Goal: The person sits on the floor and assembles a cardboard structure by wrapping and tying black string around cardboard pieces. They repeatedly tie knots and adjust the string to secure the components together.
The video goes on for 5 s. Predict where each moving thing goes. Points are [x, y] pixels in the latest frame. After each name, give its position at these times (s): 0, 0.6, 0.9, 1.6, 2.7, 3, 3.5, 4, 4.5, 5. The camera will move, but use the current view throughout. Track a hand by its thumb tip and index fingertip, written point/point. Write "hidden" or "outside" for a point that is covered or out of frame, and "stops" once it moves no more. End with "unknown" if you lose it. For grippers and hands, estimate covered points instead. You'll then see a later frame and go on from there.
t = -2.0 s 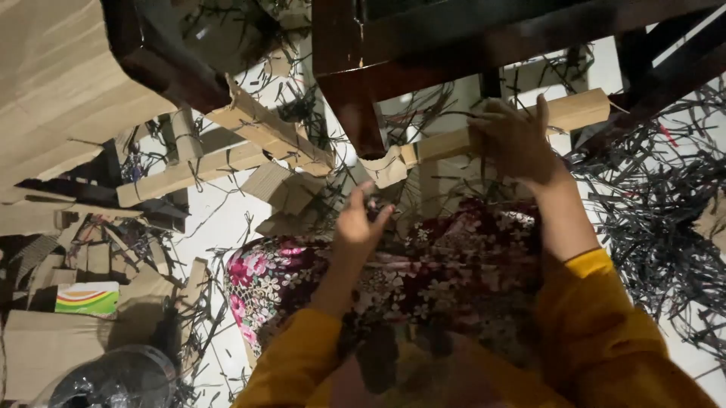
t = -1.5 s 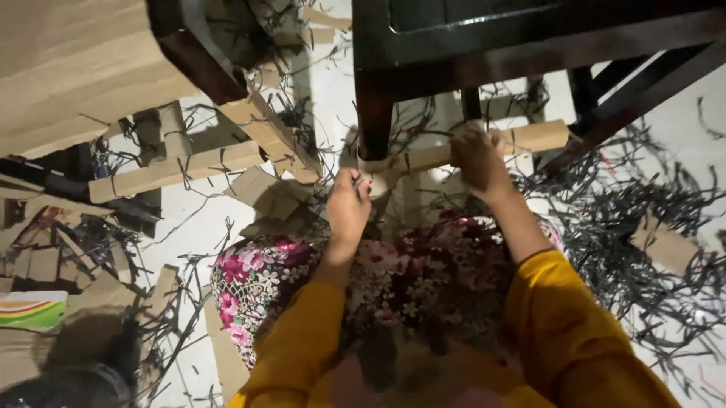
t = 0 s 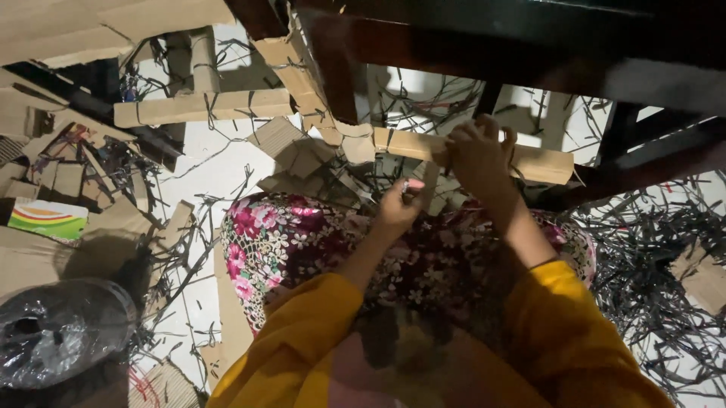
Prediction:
black string: [408, 188] [443, 172] [445, 174] [454, 171] [456, 161] [453, 160] [446, 156] [452, 160] [450, 158] [443, 156]
left hand: [419, 198]/[422, 184] [457, 175]/[456, 188] [445, 188]/[448, 190] [454, 192]/[450, 194] [450, 163]/[435, 136] [451, 157]/[417, 108] [444, 151]/[408, 103] [446, 169]/[428, 118] [444, 172]/[431, 125] [439, 167]/[434, 131]
right hand: [453, 140]/[449, 136] [445, 135]/[450, 142] [459, 139]/[449, 127] [462, 152]/[456, 147] [467, 170]/[466, 175] [465, 165]/[467, 170] [461, 162]/[460, 168] [460, 152]/[456, 159] [454, 151]/[454, 149] [447, 157]/[452, 164]

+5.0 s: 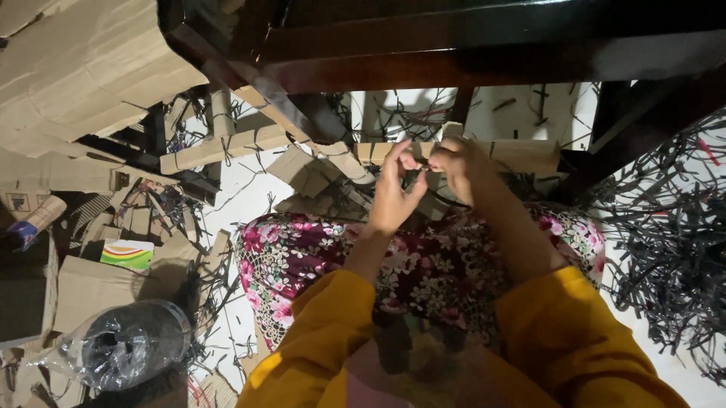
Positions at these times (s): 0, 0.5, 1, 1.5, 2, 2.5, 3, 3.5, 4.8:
black string: [423, 163] [439, 164] [439, 161] [441, 166] [431, 150] [432, 158] [433, 170] [432, 147] [427, 142]
left hand: [421, 174]/[407, 142] [434, 171]/[438, 167] [431, 167]/[439, 168] [434, 172]/[438, 171] [429, 154]/[431, 157] [424, 157]/[429, 163] [437, 193]/[437, 199] [439, 163]/[445, 167] [425, 150]/[421, 123]
right hand: [427, 163]/[435, 170] [440, 161]/[436, 161] [442, 160]/[438, 157] [440, 151]/[434, 149] [425, 135]/[425, 121] [432, 150]/[435, 153] [428, 137]/[434, 138] [427, 130]/[427, 133] [435, 141]/[433, 146]

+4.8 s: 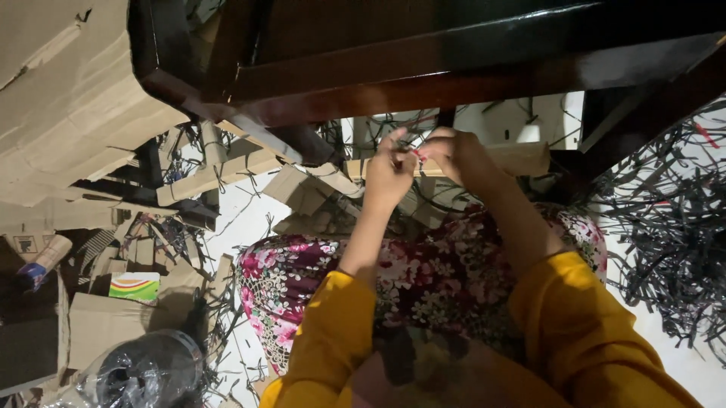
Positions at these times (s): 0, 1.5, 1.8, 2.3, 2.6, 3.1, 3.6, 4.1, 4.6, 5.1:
black string: [415, 153] [431, 158] [429, 165] [435, 175] [443, 190] [441, 253] [430, 246] [446, 171] [435, 161] [439, 169]
scissors: [349, 212] [349, 212] [349, 212] [349, 212] [349, 212] [349, 212] [375, 222] [465, 262] [448, 236] [450, 224]
left hand: [413, 161]/[407, 134] [424, 163]/[421, 161] [420, 183]/[422, 179] [414, 171]/[414, 167] [412, 186]/[414, 182] [418, 274]/[416, 280] [396, 255]/[397, 253] [436, 199]/[427, 164] [415, 171]/[408, 165] [405, 179]/[402, 180]
right hand: [422, 151]/[421, 156] [435, 159]/[433, 157] [434, 139]/[430, 144] [427, 175]/[439, 196] [433, 211]/[441, 206] [398, 223]/[406, 221] [388, 231]/[409, 238] [444, 298]/[450, 319] [455, 292]/[441, 285] [460, 276]/[452, 265]

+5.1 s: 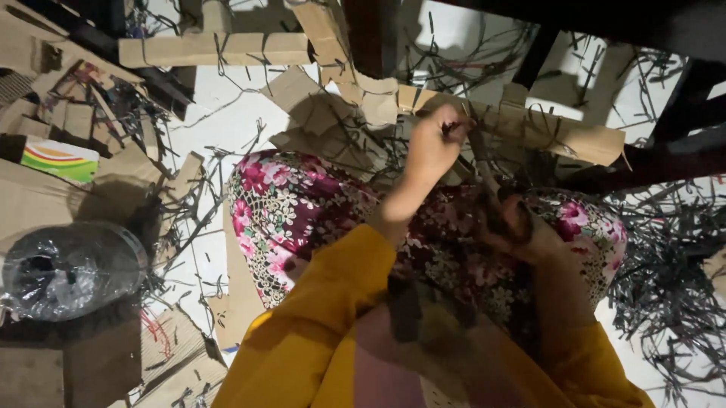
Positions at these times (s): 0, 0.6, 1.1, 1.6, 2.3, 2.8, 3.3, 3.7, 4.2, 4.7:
black string: [467, 124] [468, 132] [211, 214] stops
scissors: [491, 187] [493, 183] [435, 200] [351, 136] hidden hidden hidden hidden hidden hidden
flat brown cardboard piece: [306, 100] [306, 100] [306, 100] [306, 100] [394, 97] [403, 100] [447, 82] [439, 87] [422, 76] [444, 70]
left hand: [464, 124]/[460, 124] [463, 123]/[464, 125] [406, 178]/[409, 182] [395, 209]/[378, 217] [373, 167]/[372, 166] [339, 111]/[337, 81] [330, 118]/[304, 62] [389, 93]/[343, 41] [356, 93]/[361, 93] [371, 194]/[360, 119]
right hand: [480, 241]/[470, 228] [499, 227]/[500, 216] [437, 217]/[451, 220] [355, 155]/[358, 145] [400, 153]/[407, 144] [410, 126]/[424, 141] [451, 75]/[445, 84] [432, 64]/[433, 86] [423, 81]/[426, 73] [452, 72]/[459, 83]

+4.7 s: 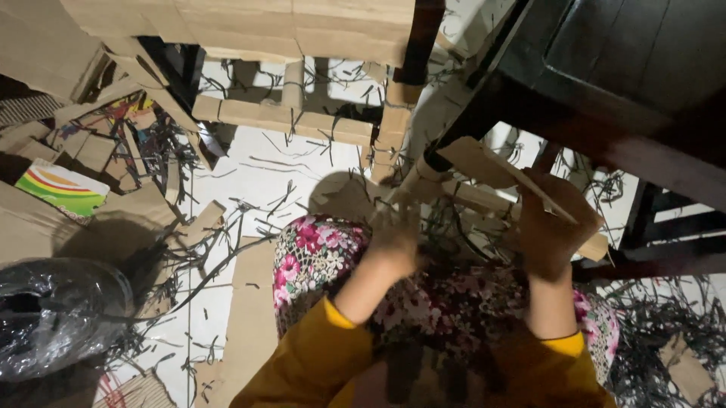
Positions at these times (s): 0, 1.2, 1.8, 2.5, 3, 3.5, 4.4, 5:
flat brown cardboard piece: [499, 172] [488, 192] [464, 175] [488, 174] [480, 181] [481, 188] [476, 140] [482, 130]
left hand: [417, 262]/[415, 197] [437, 167]/[436, 141] [432, 153]/[437, 127] [417, 146]/[432, 142] [422, 138]/[431, 138] [424, 143]/[435, 135] [430, 150]/[442, 123] [459, 157]/[462, 122]
right hand: [521, 176]/[528, 184] [515, 200]/[510, 191] [465, 173]/[473, 164] [524, 209]/[542, 209] [467, 190]/[480, 206] [454, 179]/[448, 192] [432, 162]/[450, 165] [438, 169]/[443, 171]

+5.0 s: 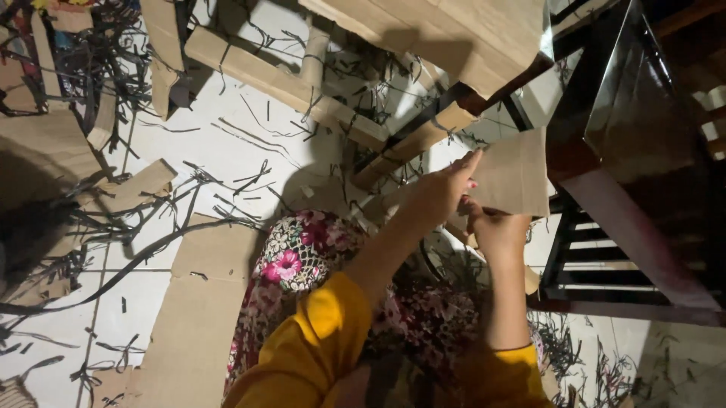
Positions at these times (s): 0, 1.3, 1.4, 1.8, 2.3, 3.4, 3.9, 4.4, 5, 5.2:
flat brown cardboard piece: [508, 173] [506, 170] [503, 169] [497, 183] [494, 176] [490, 183] [485, 187] [478, 183] [482, 185] [484, 185]
left hand: [468, 188]/[479, 158] [459, 186]/[457, 163] [456, 192]/[458, 164] [450, 179]/[461, 167] [455, 181]/[465, 163] [455, 165]/[461, 155] [455, 168]/[460, 159] [450, 157]/[447, 155] [449, 161]/[442, 172] [455, 164]/[445, 168]
right hand: [467, 198]/[470, 200] [475, 197]/[482, 194] [476, 202]/[484, 201] [467, 206]/[471, 218] [465, 185]/[469, 193] [463, 191]/[475, 181] [459, 208]/[463, 209] [449, 202]/[470, 205] [448, 192]/[453, 194] [453, 196]/[457, 199]

